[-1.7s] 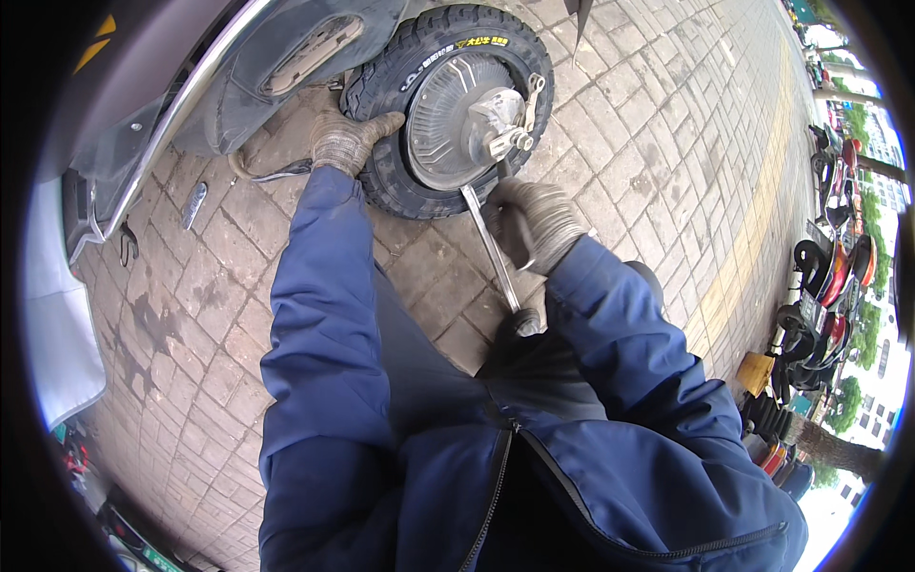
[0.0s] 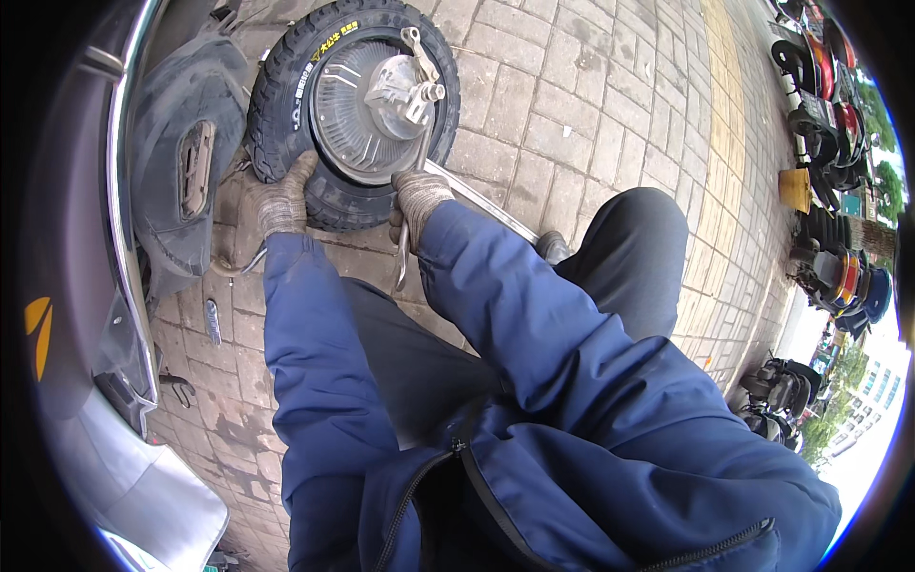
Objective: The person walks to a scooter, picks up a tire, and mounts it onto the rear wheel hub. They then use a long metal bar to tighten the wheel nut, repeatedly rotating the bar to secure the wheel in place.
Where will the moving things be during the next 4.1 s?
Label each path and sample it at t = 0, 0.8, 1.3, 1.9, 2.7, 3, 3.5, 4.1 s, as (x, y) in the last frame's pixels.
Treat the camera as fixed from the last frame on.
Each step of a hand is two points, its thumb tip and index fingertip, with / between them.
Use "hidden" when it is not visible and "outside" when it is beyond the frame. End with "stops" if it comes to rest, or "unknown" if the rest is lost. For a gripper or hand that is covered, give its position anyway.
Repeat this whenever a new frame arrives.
scooter wheel with black tire and silver hub: (355, 114) (355, 112) (353, 112) (355, 114) (349, 121) (356, 121) (341, 141) (341, 143)
long steel tire lever: (415, 193) (484, 160) (532, 140) (516, 122) (482, 119) (478, 135) (489, 171) (485, 175)
left hand: (312, 153)/(256, 153) (309, 158)/(259, 155) (316, 165)/(260, 160) (315, 168)/(256, 171) (294, 180)/(241, 180) (295, 164)/(249, 148) (309, 205)/(231, 204) (305, 209)/(248, 203)
right hand: (392, 178)/(396, 184) (451, 159)/(456, 161) (527, 167)/(525, 161) (551, 146)/(544, 136) (470, 131)/(477, 126) (456, 143)/(463, 137) (452, 179)/(459, 171) (493, 195)/(504, 186)

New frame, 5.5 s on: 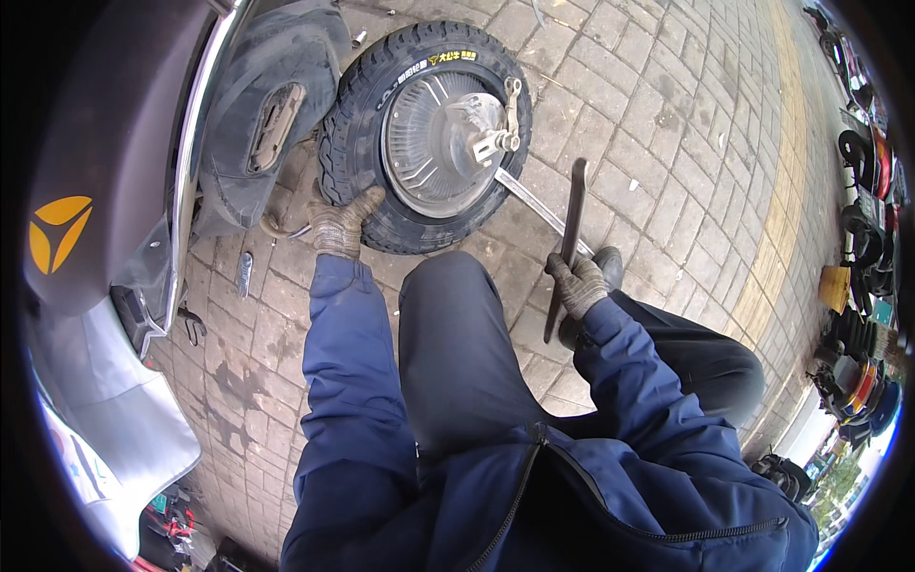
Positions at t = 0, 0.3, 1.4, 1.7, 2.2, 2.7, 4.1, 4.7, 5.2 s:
long steel tire lever: (568, 249) (594, 271) (526, 250) (491, 251) (467, 246) (464, 244) (580, 204) (583, 176) (556, 176)
left hand: (384, 193)/(334, 164) (384, 190)/(333, 168) (381, 214)/(344, 182) (379, 212)/(338, 174) (376, 210)/(339, 171) (377, 211)/(326, 172) (374, 228)/(336, 191) (373, 232)/(333, 195) (366, 233)/(323, 196)
right hand: (549, 258)/(549, 268) (566, 264)/(561, 259) (521, 268)/(511, 279) (474, 255)/(471, 266) (443, 245)/(441, 255) (442, 247)/(440, 255) (559, 215)/(571, 235) (590, 208)/(597, 203) (571, 198)/(575, 195)

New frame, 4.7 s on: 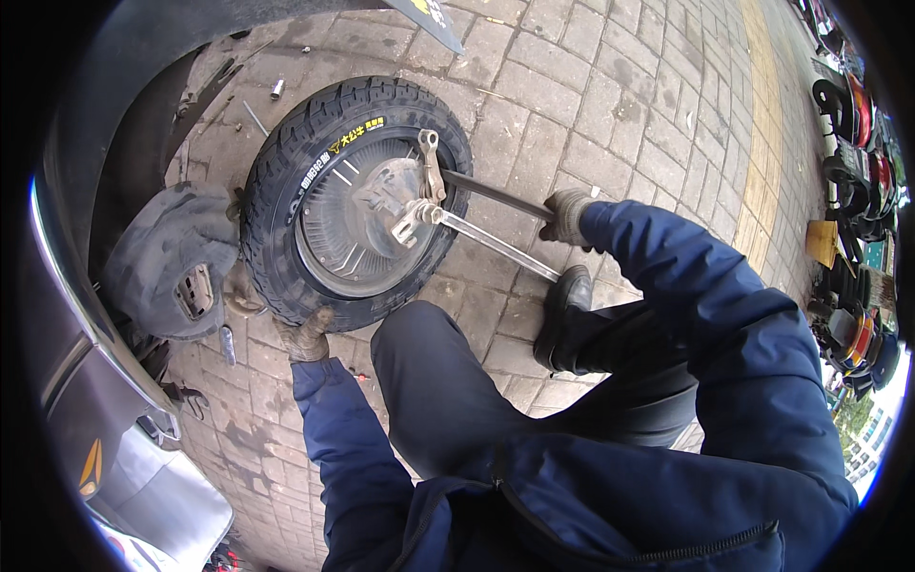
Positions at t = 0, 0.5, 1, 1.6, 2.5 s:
scooter wheel with black tire and silver hub: (357, 204) (353, 206) (351, 213) (339, 227) (358, 203)
long steel tire lever: (532, 209) (509, 196) (496, 201) (495, 212) (515, 197)
left hand: (327, 314)/(283, 276) (319, 318)/(274, 280) (319, 315)/(276, 299) (308, 328)/(277, 328) (322, 296)/(281, 291)
right hand: (544, 238)/(553, 227) (529, 214)/(533, 208) (522, 227)/(530, 212) (523, 232)/(526, 218) (517, 219)/(543, 203)

